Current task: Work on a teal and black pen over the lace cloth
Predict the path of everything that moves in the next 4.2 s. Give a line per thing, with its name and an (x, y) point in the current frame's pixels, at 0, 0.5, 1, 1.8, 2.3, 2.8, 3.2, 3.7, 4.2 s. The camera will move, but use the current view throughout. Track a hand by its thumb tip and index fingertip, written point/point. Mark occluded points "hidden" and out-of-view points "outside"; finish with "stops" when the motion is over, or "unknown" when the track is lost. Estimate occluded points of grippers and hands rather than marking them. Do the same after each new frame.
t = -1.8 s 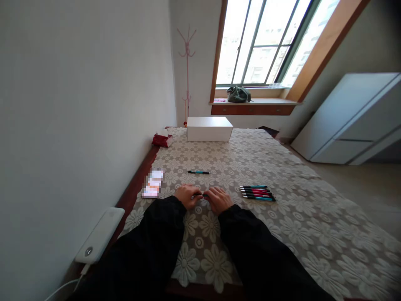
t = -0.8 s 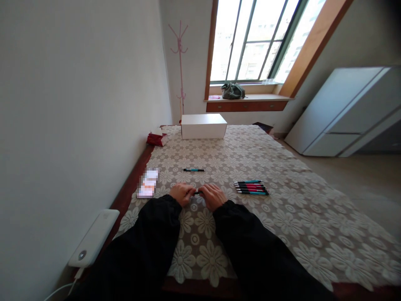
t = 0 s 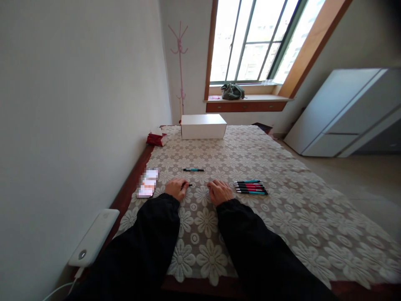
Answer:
teal and black pen: (207, 186) hidden hidden (211, 190) (214, 189) stops
black pen grip section: (189, 185) (190, 189) (189, 191) (188, 191) (187, 191) (189, 194) (189, 193) (188, 190) (190, 189)
thin white pen refill: (199, 186) (199, 189) (199, 193) (201, 193) (202, 194) (203, 195) (204, 196) (201, 198) (201, 198)
left hand: (188, 185)/(188, 186) (194, 194)/(194, 194) (196, 196)/(193, 196) (190, 195)/(193, 194) (190, 194)/(192, 194) (195, 199)/(195, 198) (194, 198)/(194, 198) (188, 195)/(191, 194) (189, 195)/(189, 195)
right hand: (210, 188)/(208, 189) (205, 192)/(204, 193) (206, 193)/(204, 193) (212, 190)/(208, 191) (218, 190)/(210, 189) (221, 188)/(213, 187) (218, 189)/(210, 185) (212, 191)/(211, 192) (210, 197)/(209, 197)

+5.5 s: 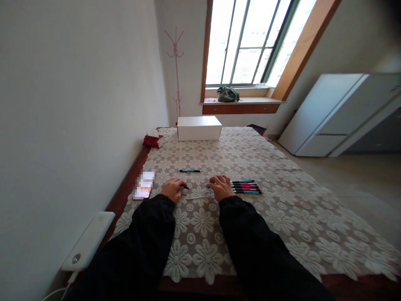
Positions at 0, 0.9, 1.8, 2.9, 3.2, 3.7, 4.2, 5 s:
thin white pen refill: (197, 198) (197, 198) (196, 197) (197, 193) stops
left hand: (182, 188)/(187, 188) (182, 192)/(186, 191) (185, 196)/(187, 195) (183, 188)/(187, 183) (184, 189)/(186, 188) (187, 191)/(189, 189) (191, 194)/(194, 192) (187, 192)/(190, 190)
right hand: (215, 189)/(206, 188) (211, 187)/(206, 186) (203, 194)/(203, 195) (203, 191)/(202, 192) (205, 189)/(204, 190) (204, 190)/(204, 191) (199, 192)/(199, 193) (204, 194)/(203, 192)

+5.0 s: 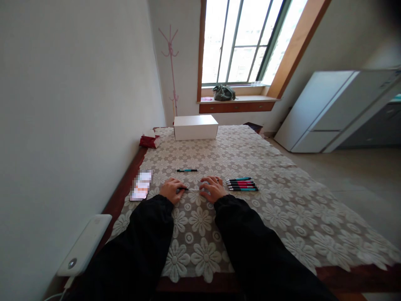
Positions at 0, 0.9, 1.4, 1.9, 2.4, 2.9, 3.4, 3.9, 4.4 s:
teal and black pen: (204, 186) (205, 186) (205, 187) (204, 186) (207, 186) (208, 189) (202, 191) (198, 193) (195, 193)
left hand: (184, 191)/(187, 189) (185, 192)/(188, 190) (185, 191)/(188, 189) (186, 192)/(189, 190) (187, 193)/(188, 191) (187, 193)/(188, 191) (188, 194)/(190, 192) stops

